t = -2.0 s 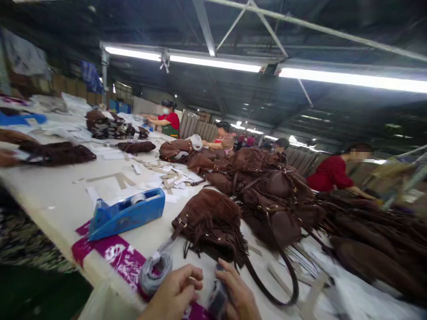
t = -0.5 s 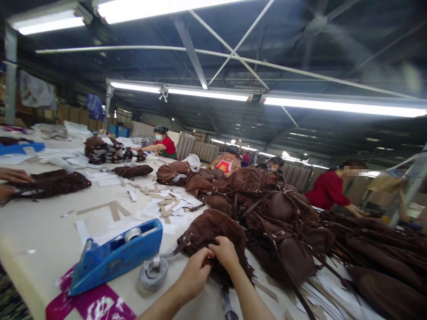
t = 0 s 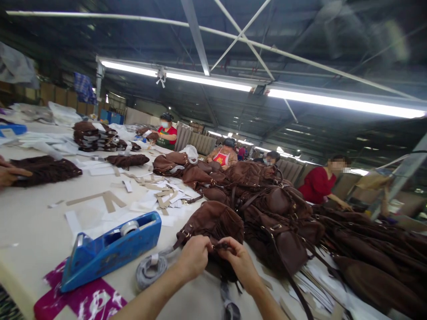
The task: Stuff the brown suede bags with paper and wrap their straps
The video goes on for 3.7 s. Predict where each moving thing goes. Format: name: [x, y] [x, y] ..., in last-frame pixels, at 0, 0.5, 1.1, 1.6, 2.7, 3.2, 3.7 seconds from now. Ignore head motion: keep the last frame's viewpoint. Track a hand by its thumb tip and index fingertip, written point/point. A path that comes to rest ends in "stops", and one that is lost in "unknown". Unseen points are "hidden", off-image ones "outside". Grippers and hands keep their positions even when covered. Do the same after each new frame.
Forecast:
brown suede fringed bag: [212, 231] [212, 235] [210, 235] [206, 238] [210, 235] stops
left hand: [209, 249]/[213, 256] [218, 265]/[215, 271] [215, 266]/[212, 272] [213, 272]/[211, 273] [210, 288]/[219, 295] [210, 287]/[217, 292] [210, 288]/[217, 288]
right hand: [218, 249]/[218, 248] [220, 314]/[213, 280] [230, 277]/[222, 260] [213, 262]/[204, 237] outside unknown

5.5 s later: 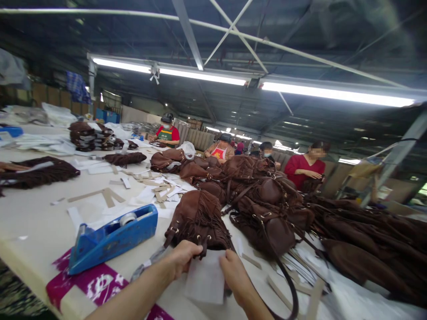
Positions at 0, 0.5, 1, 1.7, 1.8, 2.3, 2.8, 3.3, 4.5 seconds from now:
left hand: [207, 249]/[202, 254] [208, 255]/[202, 266] [197, 247]/[204, 246] [193, 239]/[196, 242] [191, 243]/[195, 245] [198, 255]/[197, 258] [197, 255]/[193, 256] [200, 260]/[199, 257] [207, 251]/[199, 260]

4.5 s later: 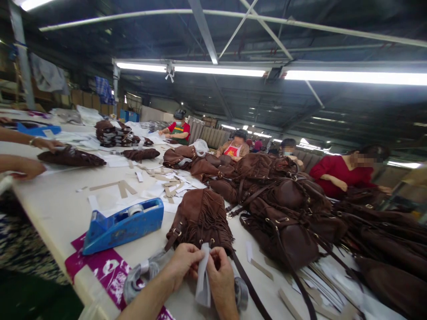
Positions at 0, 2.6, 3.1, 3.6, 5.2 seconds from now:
brown suede fringed bag: [202, 220] [223, 223] [223, 223] [198, 224] [201, 226]
white tissue paper sheet: [204, 276] hidden hidden [201, 264] [202, 271]
right hand: [208, 255]/[209, 260] outside unknown

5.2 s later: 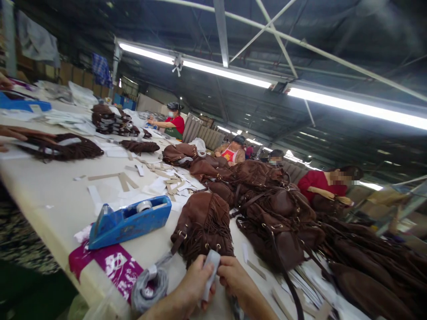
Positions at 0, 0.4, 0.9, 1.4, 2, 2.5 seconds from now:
white tissue paper sheet: [210, 271] [211, 271] [206, 281] [205, 279] [194, 248] [206, 235]
left hand: [218, 258]/[214, 264] [216, 260]/[213, 266] [205, 268]/[208, 255] [200, 251]/[210, 248] [192, 241]/[191, 247] [189, 247]/[192, 245]
right hand: [213, 270]/[216, 272] [213, 254]/[216, 264] unknown

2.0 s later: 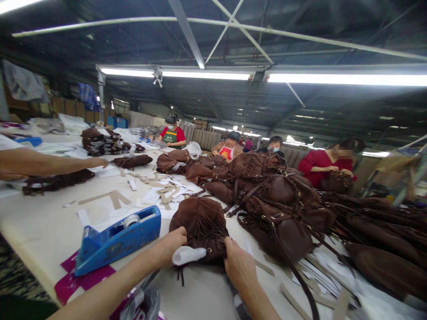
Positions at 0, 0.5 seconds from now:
white tissue paper sheet: [189, 255] [202, 239]
right hand: [232, 254]/[225, 250] [240, 259]/[234, 254]

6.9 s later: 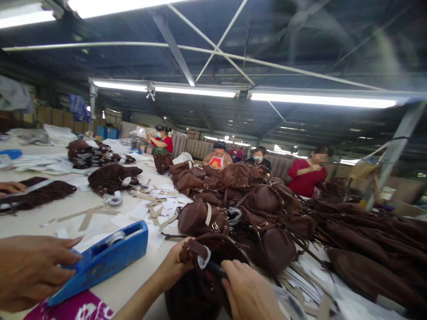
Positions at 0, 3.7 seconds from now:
brown suede fringed bag: [204, 280] [201, 264]
clear plastic strap sleeve: [204, 258] outside
left hand: [201, 265]/[201, 251] [197, 286]/[206, 292]
right hand: [233, 278]/[223, 277] outside

